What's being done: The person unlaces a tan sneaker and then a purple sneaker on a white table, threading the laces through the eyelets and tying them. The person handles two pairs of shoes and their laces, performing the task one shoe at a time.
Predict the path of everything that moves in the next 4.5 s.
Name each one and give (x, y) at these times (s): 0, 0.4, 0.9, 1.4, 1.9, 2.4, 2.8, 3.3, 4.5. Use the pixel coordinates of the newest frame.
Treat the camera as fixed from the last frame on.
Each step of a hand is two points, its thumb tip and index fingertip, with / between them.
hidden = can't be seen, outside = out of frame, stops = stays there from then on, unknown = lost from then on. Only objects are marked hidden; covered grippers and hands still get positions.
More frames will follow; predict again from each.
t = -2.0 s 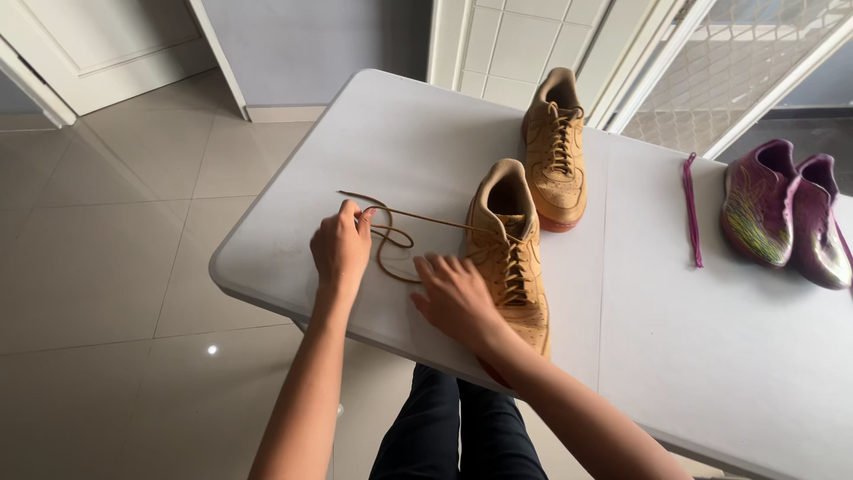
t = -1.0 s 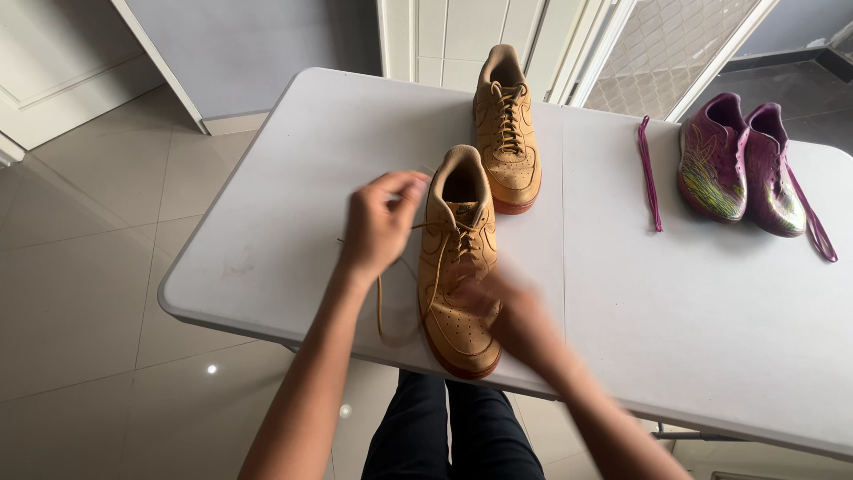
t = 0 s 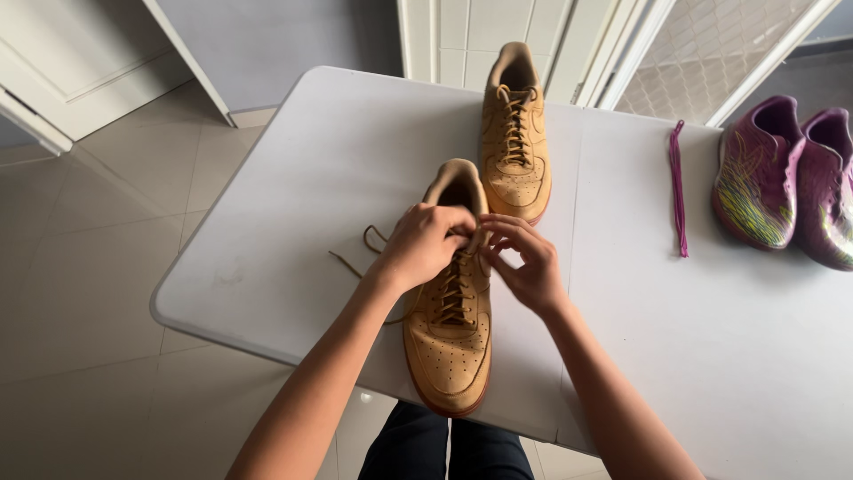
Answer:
tan shoelace: (453, 276) (460, 268) (458, 268) (462, 263) (451, 268) (447, 252) (450, 244) (459, 244) (456, 256)
left hand: (467, 237)/(477, 231) (458, 244)/(461, 215) (430, 246)/(429, 243) (419, 255)/(411, 255) (442, 189)/(444, 182) (502, 123)/(506, 117) (479, 126)/(482, 120) (481, 144)/(488, 137) (446, 207)/(459, 213)
right hand: (484, 250)/(484, 226) (589, 213)/(581, 209) (515, 249)/(516, 240) (617, 222)/(611, 219) (520, 273)/(517, 272) (508, 102)/(480, 99) (522, 87)/(475, 86) (496, 122)/(468, 125) (471, 231)/(471, 221)

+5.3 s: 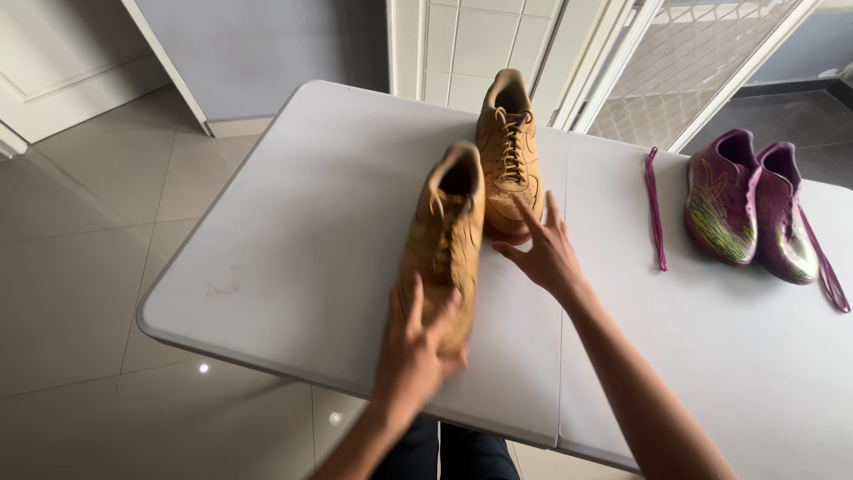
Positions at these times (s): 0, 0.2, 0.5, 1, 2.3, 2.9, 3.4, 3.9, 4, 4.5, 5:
tan sneaker: (443, 245) (428, 179) (435, 149) (456, 156) stops
tan sneaker: (509, 157) (509, 152) (496, 167) (513, 178) stops
tan shoelace: (444, 232) (430, 165) (437, 138) (460, 141) stops
purple and green sneaker: (722, 199) (722, 199) (722, 199) (722, 199) (724, 201) (694, 243) (630, 302) (635, 310) (638, 298) (634, 317) (629, 325)
purple shoelace: (656, 209) (656, 209) (656, 209) (656, 209) (653, 237) (773, 328) outside (773, 356) (749, 359) (755, 368) (814, 374)
left hand: (469, 355)/(460, 294) (446, 266)/(439, 216) (446, 231)/(442, 185) (490, 298)/(493, 264) (734, 269)/(744, 241) (716, 316)/(665, 246) (671, 393)/(600, 322) (698, 397)/(596, 342) (714, 378)/(601, 340) (677, 415)/(598, 341) (659, 398)/(645, 365)
right hand: (498, 252)/(517, 198) (488, 239)/(500, 201) (466, 258)/(479, 222) (636, 259)/(662, 239) (795, 350)/(783, 339) outside outside unknown

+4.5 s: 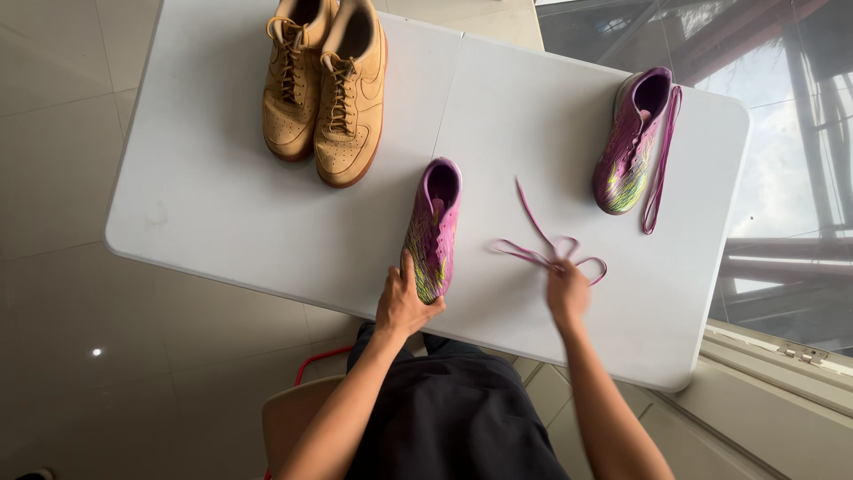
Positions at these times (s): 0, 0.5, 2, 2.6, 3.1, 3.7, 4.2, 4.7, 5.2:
purple and green sneaker: (433, 231) (433, 236) (418, 222) (413, 223) (405, 229) (415, 222) stops
purple shoelace: (549, 253) (554, 272) (526, 264) (526, 273) (522, 279) (522, 269) (531, 271) stops
left hand: (439, 299)/(402, 248) (439, 285)/(433, 264) (428, 266)/(427, 261) (417, 260)/(422, 257) (407, 212)/(406, 213) (422, 250)/(413, 256) (418, 254)/(415, 258) (419, 266)/(417, 257) (415, 264)/(415, 256)
right hand: (551, 264)/(552, 260) (469, 286)/(472, 281) (426, 271)/(439, 275) (425, 273)/(439, 270) (414, 246)/(420, 235) (433, 259)/(435, 257) (430, 262)/(429, 256) (437, 262)/(437, 263) (431, 263)/(424, 261)

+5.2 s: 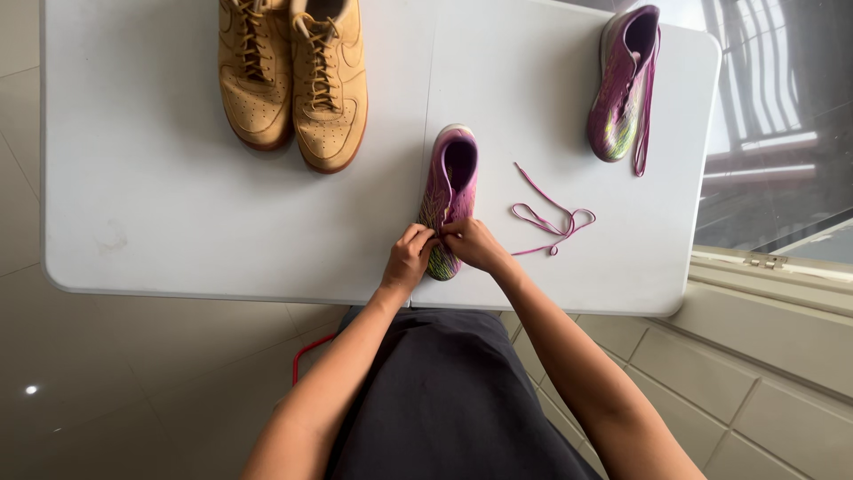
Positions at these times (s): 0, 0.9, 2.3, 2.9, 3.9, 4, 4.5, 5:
purple and green sneaker: (449, 197) (438, 199) (464, 213) (513, 266) (513, 266) (513, 266) (498, 239) (510, 247)
purple shoelace: (552, 224) (529, 238) (491, 231) (521, 258) (623, 256) (591, 219) (510, 268) (495, 274)
left hand: (435, 242)/(434, 234) (347, 184)/(353, 186) (460, 221)/(431, 175) (495, 221)/(482, 199) (774, 193)/(776, 150) (654, 199)/(655, 168) (471, 271)/(478, 257) (457, 246)/(457, 247)
right hand: (450, 239)/(441, 237) (423, 255)/(462, 220) (529, 242)/(538, 245) (613, 242)/(614, 236) (639, 224)/(647, 207) (552, 238)/(548, 229) (512, 272)/(516, 264) (471, 286)/(503, 275)

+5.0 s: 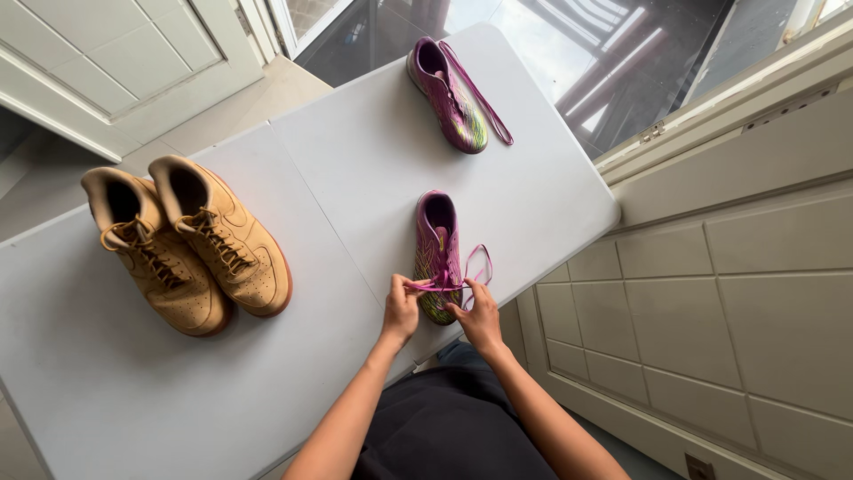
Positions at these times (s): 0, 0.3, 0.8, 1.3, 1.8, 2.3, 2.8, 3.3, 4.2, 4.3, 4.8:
purple and green sneaker: (439, 257) (442, 264) (442, 264) (442, 264) (442, 264) (442, 264) (442, 264) (442, 264) (442, 264) (442, 264) (463, 264)
purple shoelace: (461, 280) (454, 283) (470, 293) (524, 226) (566, 176) (562, 156) (514, 186) (462, 218) (454, 256) (459, 258) (457, 265)
left hand: (413, 281)/(414, 282) (408, 292)/(406, 292) (407, 242)/(413, 232) (556, 40)/(593, 14) outside outside (537, 62)/(549, 29) (410, 227)/(413, 225) (434, 286)/(426, 276) (438, 288)/(428, 277) (462, 281)/(452, 282)
right hand: (447, 304)/(466, 277) (447, 301)/(465, 276) (508, 242)/(504, 222) (582, 90)/(582, 35) (646, 14)/outside (667, 6)/outside (590, 86)/(575, 69) (486, 205)/(481, 207) (475, 268)/(476, 265) (476, 272)/(477, 268) (473, 280)/(471, 275)

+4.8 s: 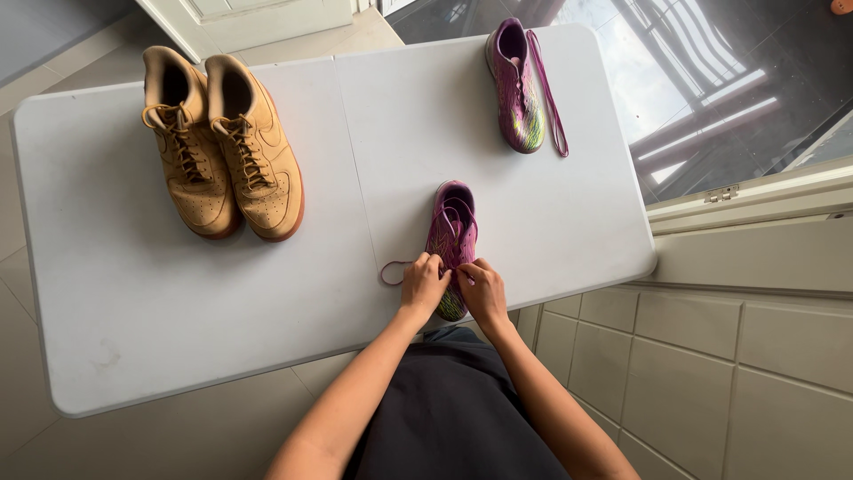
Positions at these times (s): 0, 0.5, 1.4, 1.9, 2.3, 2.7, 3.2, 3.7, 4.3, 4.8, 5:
purple and green sneaker: (452, 247) (453, 244) (445, 251) (446, 252) (446, 255) (434, 258) (424, 262) (421, 258) (432, 255) stops
purple shoelace: (450, 253) (450, 256) (403, 251) (392, 243) (425, 269) (416, 259) (395, 256) (353, 214) (347, 203) stops
left hand: (450, 270)/(439, 268) (446, 272)/(445, 263) (284, 191)/(280, 190) (430, 264)/(429, 260) (409, 266)/(406, 259) (426, 256)/(416, 264) (419, 210)/(418, 220) (336, 176)/(317, 150) (407, 278)/(405, 274) (409, 281)/(412, 272) (412, 279)/(412, 272)
right hand: (460, 271)/(459, 266) (457, 268)/(457, 263) (449, 286)/(459, 268) (440, 306)/(443, 301) (475, 287)/(475, 290) (397, 324)/(400, 315) (395, 312)/(417, 275) (395, 305)/(410, 277) (414, 274)/(415, 269) stops

